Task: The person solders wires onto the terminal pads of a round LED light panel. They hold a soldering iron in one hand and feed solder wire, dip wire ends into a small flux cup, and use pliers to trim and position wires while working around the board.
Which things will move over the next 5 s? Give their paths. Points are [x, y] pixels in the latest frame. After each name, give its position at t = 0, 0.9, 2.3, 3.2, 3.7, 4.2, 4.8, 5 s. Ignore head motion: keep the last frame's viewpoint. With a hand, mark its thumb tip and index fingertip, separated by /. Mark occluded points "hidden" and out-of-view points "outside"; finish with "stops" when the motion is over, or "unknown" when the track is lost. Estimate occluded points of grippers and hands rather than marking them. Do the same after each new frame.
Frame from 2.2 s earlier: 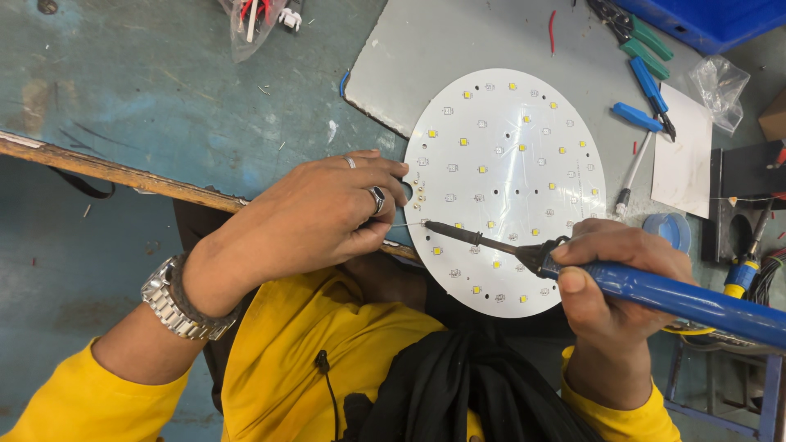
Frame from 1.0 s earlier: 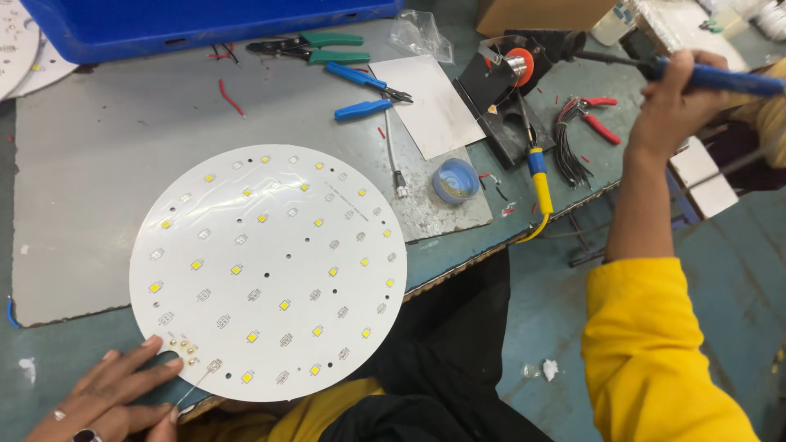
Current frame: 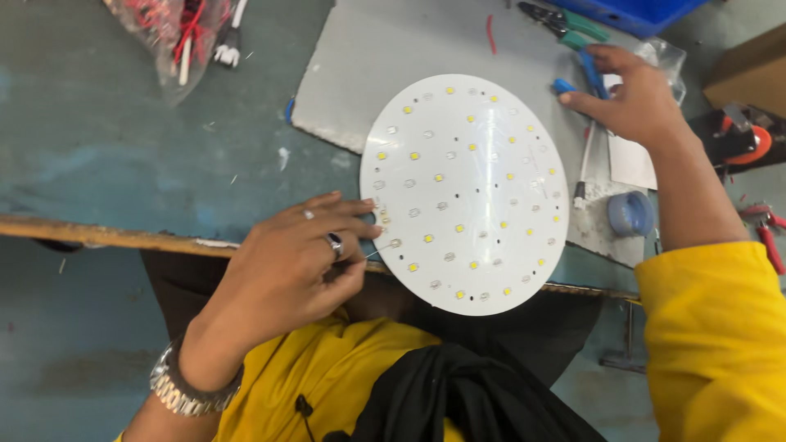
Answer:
blue-handled cutting pliers: [586, 82] [441, 239] [587, 65] [573, 84] stops
thin silver wire: [377, 250] [393, 244] [368, 223] [379, 219] [381, 219] [340, 230] [303, 241] [307, 242]
left hand: [361, 262]/[341, 264] [381, 254]/[371, 246] [359, 234]/[351, 225] [365, 229]/[365, 223] [366, 231]/[361, 225] [336, 247]/[329, 240] [282, 254]/[276, 245] [286, 256]/[278, 249]
right hand: [571, 102]/[598, 52] [513, 286]/[512, 156] [570, 91]/[615, 11] unknown

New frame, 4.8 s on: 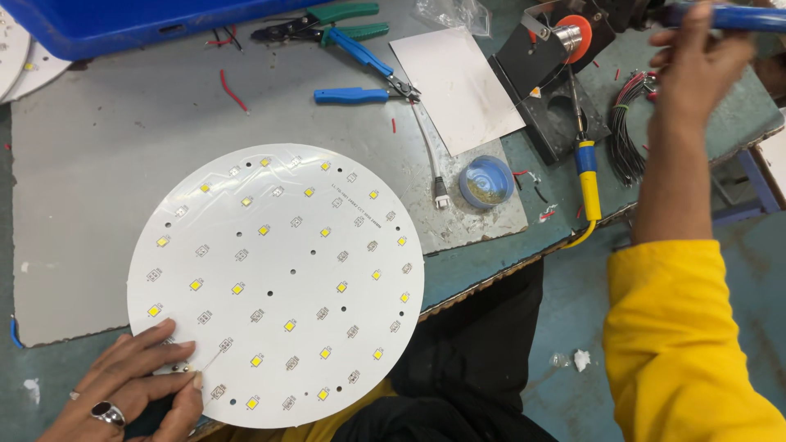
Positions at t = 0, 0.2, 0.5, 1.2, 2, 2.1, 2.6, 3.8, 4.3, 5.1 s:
blue-handled soldering iron: [688, 15] [777, 46] [741, 140] [593, 128] [589, 159] [582, 158] [579, 164] [655, 144] [606, 103] [415, 275]
thin silver wire: [211, 361] [215, 359] [219, 358] [246, 334] [242, 346] [242, 347] [242, 348] [242, 345] [244, 332] [240, 320]
left hand: [194, 387]/[182, 384] [199, 387]/[186, 387] [207, 380]/[195, 376] [239, 356]/[227, 352] [233, 377]/[221, 376] [232, 379]/[219, 378] [231, 380]/[218, 378] [229, 368]/[220, 367] [233, 350]/[225, 343] [235, 336]/[223, 325]
right hand: [709, 13]/[706, 16] outside/[759, 90] [766, 150]/[729, 151] [620, 100]/[603, 116] [564, 152]/[580, 145] [561, 150]/[577, 144] [557, 153]/[573, 148] [629, 130]/[642, 124] [638, 75]/[622, 108] [386, 295]/[409, 251]

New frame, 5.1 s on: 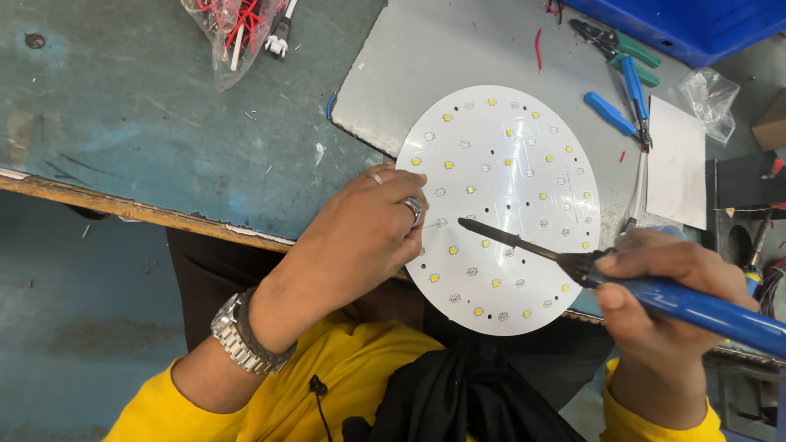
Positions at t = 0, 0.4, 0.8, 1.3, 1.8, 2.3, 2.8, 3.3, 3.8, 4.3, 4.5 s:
blue-handled soldering iron: [632, 285] [607, 287] [611, 282] [611, 281] [604, 280] [618, 266] [596, 279] [688, 261] outside outside outside
thin silver wire: [430, 225] [430, 225] [430, 224] [429, 224] [429, 225] [429, 225] [428, 226] [426, 225] [358, 234] [266, 227] [266, 229]
left hand: [418, 234]/[413, 218] [418, 232]/[413, 219] [417, 234]/[413, 220] [417, 234]/[413, 218] [417, 235]/[412, 221] [417, 236]/[410, 223] [416, 231]/[411, 220] [413, 232]/[408, 219] [340, 245]/[333, 237] [250, 237]/[272, 228] [252, 240]/[268, 226]
right hand: [602, 283]/[624, 265] [560, 277]/[586, 258] [568, 273]/[594, 254] [571, 272]/[596, 248] [555, 273]/[579, 254] [575, 264]/[595, 239] [546, 274]/[567, 256] [709, 273]/[702, 259] outside outside outside

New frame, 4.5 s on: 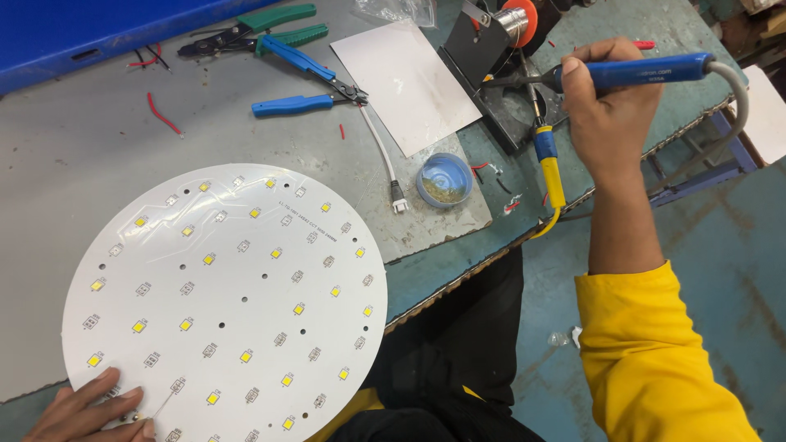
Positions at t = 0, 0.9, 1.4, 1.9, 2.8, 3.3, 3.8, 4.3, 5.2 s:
blue-handled soldering iron: [592, 75] [595, 61] [591, 57] [616, 74] [309, 314] [190, 407] [220, 382] [213, 389] [224, 382]
thin silver wire: [163, 404] [169, 399] [172, 399] [177, 395] [193, 362] [189, 362] [191, 363] stops
left hand: [158, 425]/[161, 401] [151, 424]/[134, 420] [152, 422]/[136, 423] [162, 415]/[147, 419] [188, 382]/[178, 377] [181, 383]/[174, 381] [181, 386]/[174, 383] [182, 382]/[176, 378] [188, 379]/[178, 371]
right hand: [572, 64]/[574, 72] [594, 50]/[589, 58] [586, 47]/[581, 54] [627, 55]/[624, 62] [378, 249]/[394, 220] [291, 328]/[308, 275] [308, 319]/[329, 268] [306, 315]/[319, 262] [311, 310]/[328, 260]

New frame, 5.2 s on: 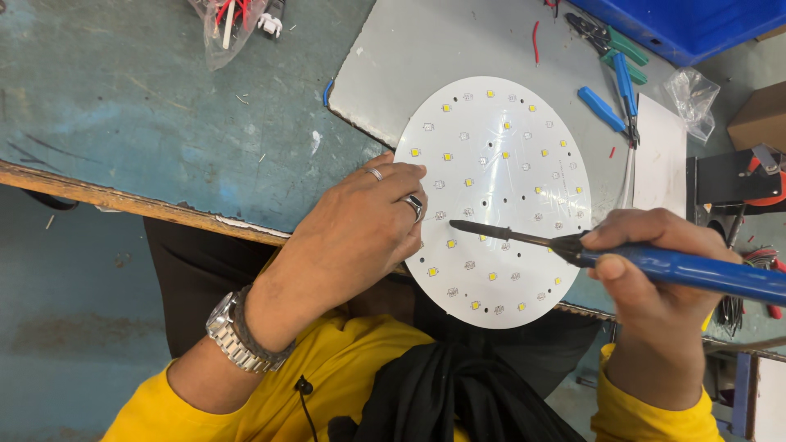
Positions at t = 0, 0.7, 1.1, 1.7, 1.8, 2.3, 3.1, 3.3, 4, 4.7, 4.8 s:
blue-handled soldering iron: [618, 258] [689, 264] outside outside outside hidden hidden hidden hidden hidden hidden
blue-handled cutting pliers: [617, 103] [617, 103] [617, 103] [617, 103] [617, 103] [630, 76] [529, 207] [515, 209] [511, 206] [639, 69] [617, 81]
thin silver wire: [430, 219] [421, 223] [348, 226] [377, 225] [384, 227] [421, 220] hidden hidden hidden hidden hidden
left hand: [413, 227]/[409, 216] [403, 229]/[396, 223] [331, 229]/[327, 216] [360, 230]/[356, 225] [368, 231]/[364, 226] [405, 228]/[395, 222] [411, 217]/[414, 219] [413, 217]/[413, 222] [415, 217]/[419, 216] [417, 215]/[407, 212] [416, 214]/[404, 212]
right hand: [602, 259]/[605, 237] [719, 272]/[712, 259] outside [749, 201]/[744, 185] [666, 156]/[677, 127] [611, 86]/[658, 52] [563, 260]/[625, 119] [554, 263]/[597, 122] [552, 255]/[586, 121] [600, 126]/[684, 9] [592, 120]/[651, 22]

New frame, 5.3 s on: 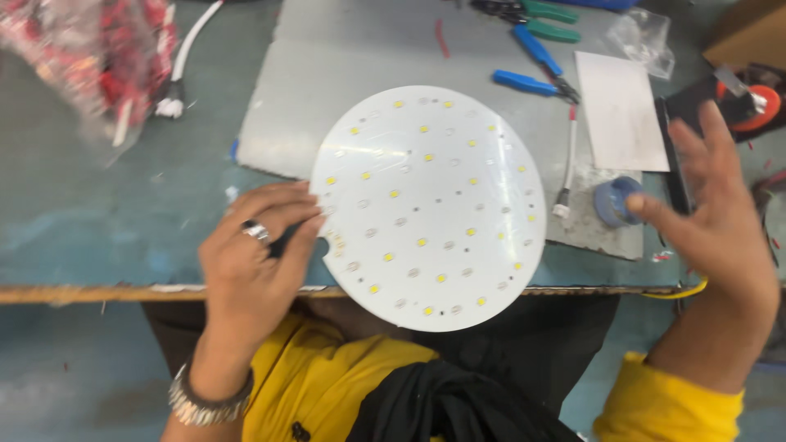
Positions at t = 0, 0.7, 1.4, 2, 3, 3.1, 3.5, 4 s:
small blue flux cup: [618, 201] [629, 219] [583, 267] [582, 268] [576, 269] [577, 270] [577, 272] [587, 273]
thin silver wire: hidden hidden [529, 269] [529, 283] [509, 267] [509, 267] [512, 267] [504, 275]
left hand: [317, 219]/[311, 209] [416, 261]/[413, 253] [520, 291]/[513, 293] [524, 307]/[513, 306] [494, 278]/[489, 288] [494, 276]/[488, 286] [494, 274]/[489, 284] [489, 276]/[483, 286]
right hand: [627, 204]/[706, 114] [571, 236]/[693, 189] [519, 280]/[677, 273] [515, 282]/[674, 277] [522, 292]/[682, 253] [523, 292]/[681, 251] [523, 292]/[682, 254] [534, 292]/[695, 256]

